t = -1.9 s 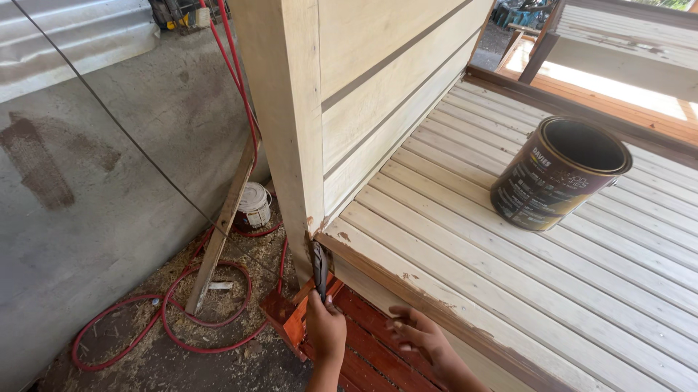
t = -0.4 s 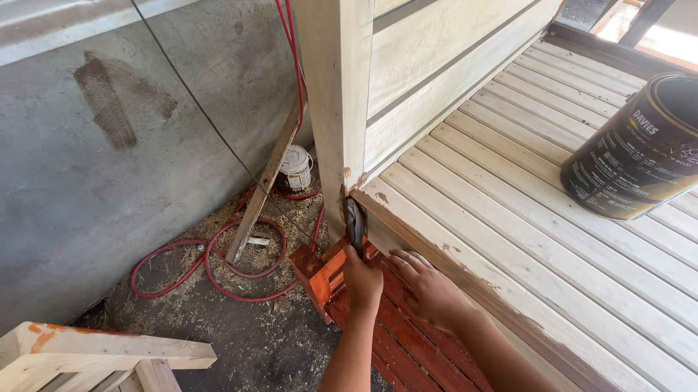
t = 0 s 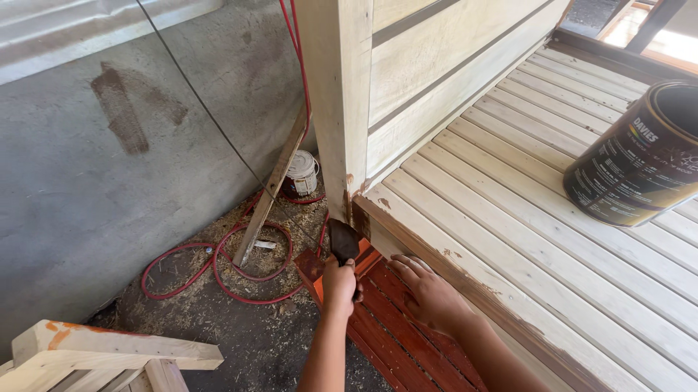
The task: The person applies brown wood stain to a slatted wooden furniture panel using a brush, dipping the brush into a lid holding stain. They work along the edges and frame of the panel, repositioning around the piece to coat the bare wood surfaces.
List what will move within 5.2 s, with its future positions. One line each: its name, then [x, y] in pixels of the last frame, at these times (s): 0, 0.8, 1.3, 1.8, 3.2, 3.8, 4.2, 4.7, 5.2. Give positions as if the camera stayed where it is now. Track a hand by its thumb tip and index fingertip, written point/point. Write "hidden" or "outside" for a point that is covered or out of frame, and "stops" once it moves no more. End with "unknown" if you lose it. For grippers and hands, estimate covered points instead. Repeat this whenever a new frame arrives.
cloth-wrapped paintbrush with black and yellow handle: [346, 253] [359, 250] [383, 276] [402, 270] [367, 237] [421, 318] [513, 313] outside outside
left hand: [352, 258]/[352, 263] [367, 257]/[363, 260] [386, 293]/[382, 290] [418, 293]/[414, 286] [381, 256]/[382, 255] [417, 316]/[431, 322] [509, 311]/[522, 317] outside [683, 334]/[673, 313]
right hand: [410, 299]/[391, 258] [420, 305]/[399, 262] [422, 311]/[413, 279] [464, 336]/[457, 319] [479, 357]/[469, 338] [503, 352]/[494, 335] [612, 366]/[605, 343] outside outside

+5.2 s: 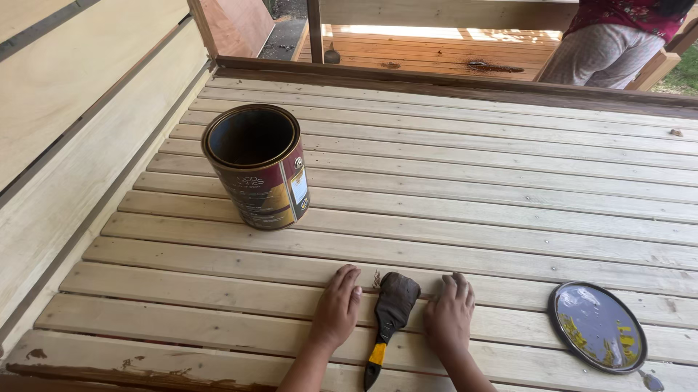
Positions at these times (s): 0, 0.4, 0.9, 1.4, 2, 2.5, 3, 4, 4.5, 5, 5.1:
cloth-wrapped paintbrush with black and yellow handle: [387, 324] [387, 324] [387, 324] [387, 324] [378, 313] [397, 311] [506, 283] [602, 337] [564, 318] [567, 325] [559, 313]
left hand: [358, 284]/[357, 266] [362, 291]/[365, 266] [361, 288]/[346, 259] [358, 331]/[336, 297] [366, 338]/[355, 318] [409, 321]/[400, 295] [502, 273]/[493, 271] [581, 348]/[581, 331] [541, 299]/[536, 303] [540, 303]/[532, 307] [530, 293]/[528, 300]
right hand: [433, 298]/[445, 276] [436, 297]/[448, 272] [442, 304]/[451, 276] [440, 302]/[450, 273] [441, 316]/[453, 284] [479, 351]/[483, 336] [568, 357]/[563, 349] [685, 391]/[675, 382] [675, 381]/[663, 372] [674, 383]/[663, 373] [679, 380]/[667, 370]

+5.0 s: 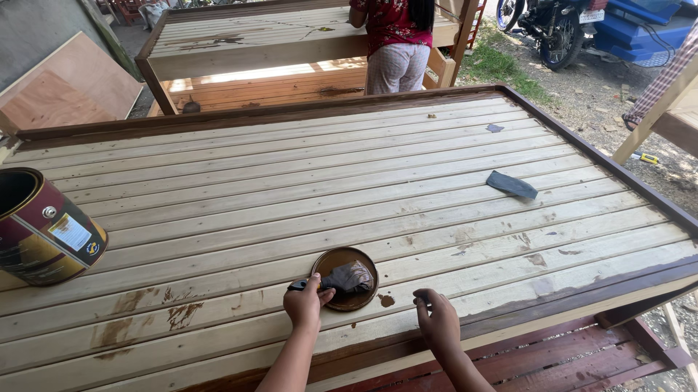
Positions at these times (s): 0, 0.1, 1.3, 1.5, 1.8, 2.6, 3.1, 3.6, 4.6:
cloth-wrapped paintbrush with black and yellow handle: [330, 281] [322, 273] [328, 274] [309, 276] [222, 300] outside outside outside outside
left hand: [316, 271]/[318, 277] [306, 265]/[312, 272] [330, 281]/[325, 275] [302, 273]/[302, 272] [189, 322]/[206, 313] outside outside outside outside
right hand: [420, 298]/[417, 294] [422, 295]/[419, 290] [376, 290]/[377, 282] [370, 288]/[371, 282] [330, 290]/[331, 284] outside outside outside outside/[253, 386]

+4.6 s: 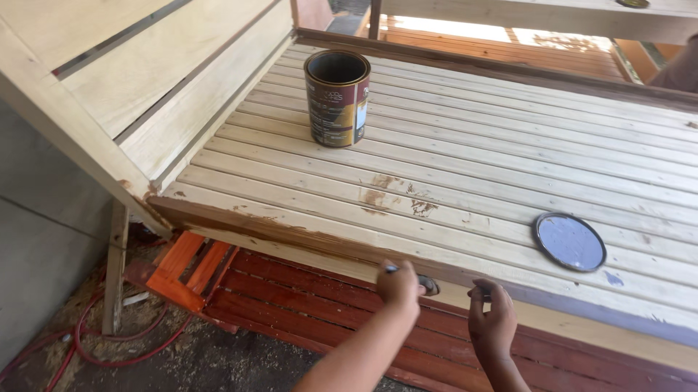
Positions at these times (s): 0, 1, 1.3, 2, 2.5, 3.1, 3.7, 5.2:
cloth-wrapped paintbrush with black and yellow handle: [414, 281] [198, 223] [280, 238] [444, 276] [520, 301] [301, 248] [393, 274] [452, 291]
left hand: [404, 264]/[403, 268] [187, 216]/[190, 217] [276, 230]/[276, 232] [448, 267]/[448, 270] [508, 280]/[496, 278] [292, 231]/[288, 237] [396, 283]/[402, 284] [451, 296]/[456, 298]
right hand: [477, 290]/[478, 283] [385, 294]/[387, 290] [385, 286]/[386, 282] [537, 352]/[538, 346] outside/[599, 391] [457, 313]/[458, 308] [503, 351]/[505, 344] [545, 363]/[548, 356]

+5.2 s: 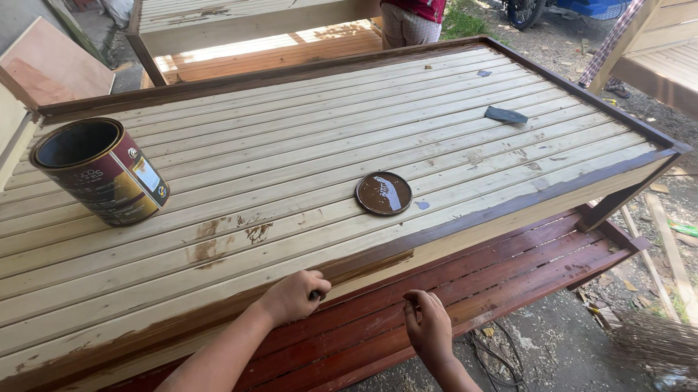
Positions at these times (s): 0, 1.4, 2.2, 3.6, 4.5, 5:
cloth-wrapped paintbrush with black and yellow handle: [314, 294] [219, 338] [163, 362] [264, 316] [253, 321] [317, 328]
left hand: [315, 299]/[319, 298] [217, 349]/[219, 345] [175, 375]/[192, 384] [266, 318]/[272, 320] [250, 340]/[253, 340] [317, 374]/[322, 373]
right hand: [409, 302]/[409, 295] [330, 317]/[331, 310] [254, 349]/[255, 344] [303, 334]/[303, 324] [363, 312]/[363, 304] [338, 314]/[320, 330]

